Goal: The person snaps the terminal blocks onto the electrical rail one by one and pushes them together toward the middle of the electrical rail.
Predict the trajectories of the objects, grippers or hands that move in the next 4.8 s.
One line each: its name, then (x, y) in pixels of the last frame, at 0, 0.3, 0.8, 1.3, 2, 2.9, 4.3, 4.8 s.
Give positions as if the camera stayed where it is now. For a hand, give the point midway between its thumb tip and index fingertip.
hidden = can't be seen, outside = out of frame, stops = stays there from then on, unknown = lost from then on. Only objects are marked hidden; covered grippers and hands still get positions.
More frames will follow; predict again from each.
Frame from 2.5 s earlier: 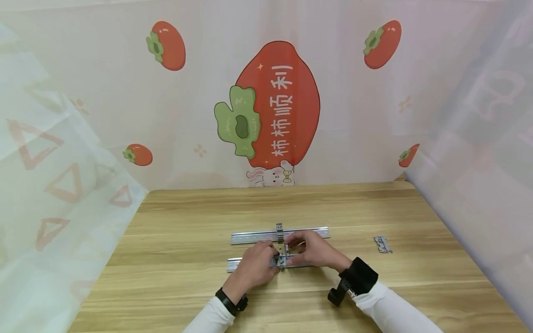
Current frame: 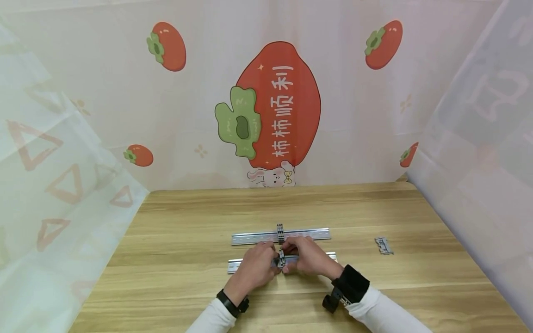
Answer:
gray terminal block: (383, 246) (383, 246) (383, 246) (383, 246) (380, 245) (380, 248) (289, 253) (288, 257)
right hand: (278, 262) (278, 263) (278, 262) (326, 250) (374, 245) (379, 246) (284, 253) (283, 257)

